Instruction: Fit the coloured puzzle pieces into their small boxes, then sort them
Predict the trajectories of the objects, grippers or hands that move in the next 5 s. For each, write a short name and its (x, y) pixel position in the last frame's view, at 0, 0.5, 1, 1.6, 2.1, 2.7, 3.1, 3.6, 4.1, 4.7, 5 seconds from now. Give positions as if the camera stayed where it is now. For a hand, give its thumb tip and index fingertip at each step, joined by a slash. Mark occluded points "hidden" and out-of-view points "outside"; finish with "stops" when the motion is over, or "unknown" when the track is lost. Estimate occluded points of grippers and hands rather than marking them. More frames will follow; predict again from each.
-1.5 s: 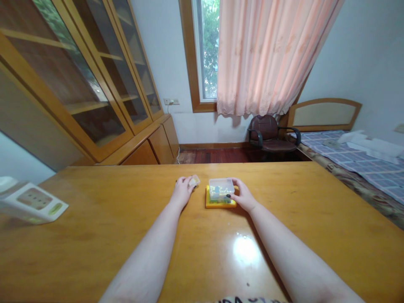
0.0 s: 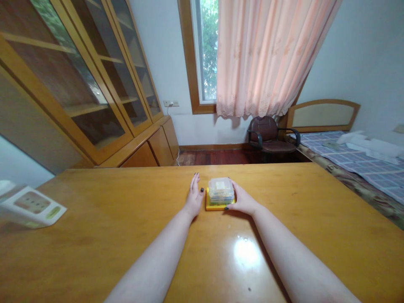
small clear plastic box: hidden (233, 175) (265, 166) (283, 165) stops
clear plastic box for white pieces: hidden (232, 180) (264, 171) (284, 171) stops
clear plastic box for blue pieces: hidden (231, 186) (261, 177) (280, 178) stops
clear plastic box of green pieces: hidden (229, 190) (259, 181) (277, 181) (278, 182) stops
flat yellow puzzle box: hidden (227, 192) (255, 181) (272, 180) (272, 180) (280, 184) stops
left hand: (203, 189)/(198, 175) (195, 185)/(193, 178) (204, 190)/(203, 185) (203, 191)/(204, 187) (203, 191)/(204, 187) (210, 195)/(215, 190) (222, 197)/(216, 185) (222, 194)/(211, 184) (222, 194)/(212, 184) unknown

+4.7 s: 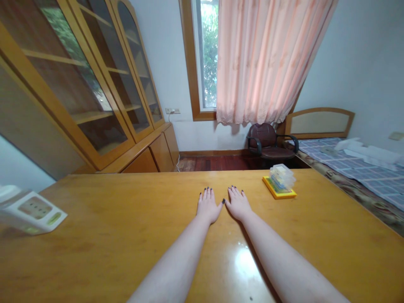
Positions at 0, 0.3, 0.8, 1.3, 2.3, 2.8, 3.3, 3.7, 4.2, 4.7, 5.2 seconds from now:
small clear plastic box: (279, 170) (279, 170) (279, 169) (225, 188) (216, 193) (218, 193) (217, 187) (218, 189) (213, 188) (219, 193) (205, 184)
right hand: (225, 200)/(229, 189) (239, 185)/(242, 176) (276, 172)/(288, 164) (227, 188)/(228, 182) (223, 196)/(218, 190) (225, 198)/(221, 191) (225, 193)/(223, 188) (227, 193)/(224, 188) (218, 200)/(218, 187) (221, 199)/(217, 189) (220, 196)/(222, 184)

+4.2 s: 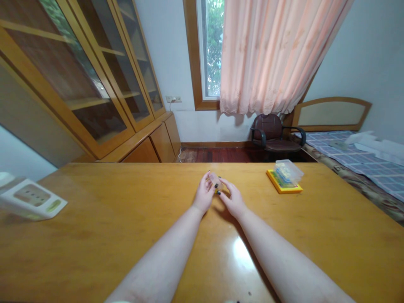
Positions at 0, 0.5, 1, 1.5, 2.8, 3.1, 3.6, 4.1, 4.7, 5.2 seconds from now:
small clear plastic box: (214, 181) (220, 186) (205, 177) (183, 176) stops
clear plastic box for white pieces: (288, 169) (288, 169) (288, 169) (288, 169) (284, 167) (247, 169) (230, 182) (218, 185) (215, 188) (215, 187)
white puzzle pieces: hidden hidden hidden hidden hidden (247, 170) (229, 182) hidden hidden hidden
left hand: (216, 185)/(210, 172) (217, 185)/(217, 177) (203, 178)/(201, 172) (185, 182)/(183, 173) (208, 190)/(203, 178) (231, 205)/(229, 190) (226, 210)/(231, 197) (220, 191)/(216, 179) (218, 190)/(213, 181) (216, 189)/(211, 182)
right hand: (219, 193)/(219, 180) (222, 192)/(217, 182) (221, 189)/(223, 177) (221, 190)/(228, 183) (281, 171)/(289, 166) (246, 174)/(250, 165) (230, 187)/(231, 178) (222, 192)/(220, 182) (222, 192)/(217, 189) (222, 191)/(219, 190)

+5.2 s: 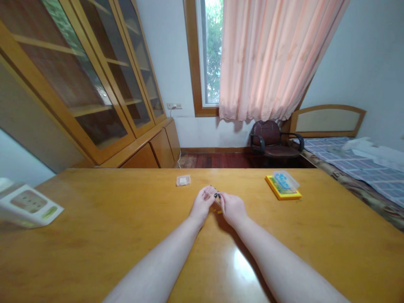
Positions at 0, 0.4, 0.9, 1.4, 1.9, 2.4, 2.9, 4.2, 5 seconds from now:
clear plastic box for white pieces: (214, 194) (217, 197) (217, 196) (214, 192) (215, 195) (217, 196) (220, 193) (221, 185) (235, 179)
white puzzle pieces: hidden (217, 201) (216, 201) (214, 196) (213, 201) (217, 203) (219, 211) stops
left hand: (215, 195)/(210, 188) (217, 197)/(210, 187) (215, 196)/(209, 187) (216, 199)/(209, 183) (217, 203)/(212, 183) (219, 207)/(217, 186) (221, 206)/(216, 185) (214, 197)/(212, 186) (227, 218)/(232, 207)
right hand: (221, 197)/(218, 196) (224, 193)/(222, 196) (226, 192)/(221, 191) (226, 192)/(222, 189) (227, 192)/(222, 187) (228, 192)/(224, 189) (227, 189)/(224, 189) (225, 191)/(224, 187) (237, 182)/(238, 179)

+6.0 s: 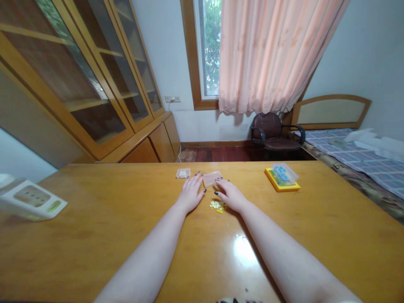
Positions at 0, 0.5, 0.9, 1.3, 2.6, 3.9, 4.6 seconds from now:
clear plastic box for white pieces: (212, 179) (204, 173) (198, 172) stops
clear plastic box for blue pieces: (285, 173) (285, 173) (285, 173) (285, 173) (216, 186) (216, 186) (223, 193)
blue puzzle pieces: (282, 173) (282, 173) (282, 173) (282, 173) (215, 187) (216, 193) (218, 198)
left hand: (203, 190)/(203, 177) (204, 189)/(203, 177) (202, 187)/(199, 176) (202, 187)/(199, 175) (219, 189)/(212, 178) (218, 192)/(212, 176) (225, 202)/(225, 181)
right hand: (217, 193)/(215, 183) (218, 190)/(216, 181) (219, 190)/(217, 181) (240, 171)/(240, 165) (224, 193)/(219, 187) (228, 188)/(223, 185) (231, 185)/(227, 183)

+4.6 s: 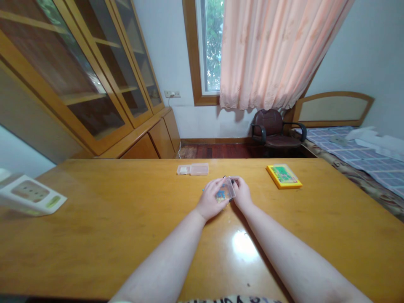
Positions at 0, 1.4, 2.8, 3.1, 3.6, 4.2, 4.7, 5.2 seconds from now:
clear plastic box for blue pieces: (225, 189) (216, 182) (218, 169) stops
clear plastic box of green pieces: (285, 173) (285, 173) (285, 173) (285, 173) (279, 170) (220, 185) stops
blue puzzle pieces: (221, 194) (221, 194) (223, 193) (225, 196) (231, 201) (224, 200) stops
left hand: (227, 199)/(227, 178) (219, 185)/(210, 172) (225, 196)/(223, 184) (229, 202)/(230, 189) (234, 211)/(237, 197) (219, 184)/(216, 173) (223, 185)/(218, 179) (223, 185)/(219, 179)
right hand: (233, 182)/(229, 180) (223, 191)/(221, 181) (235, 186)/(230, 184) (238, 183)/(235, 178) (276, 175)/(281, 169) (227, 191)/(222, 180) (228, 189)/(222, 183) (228, 188)/(222, 184)

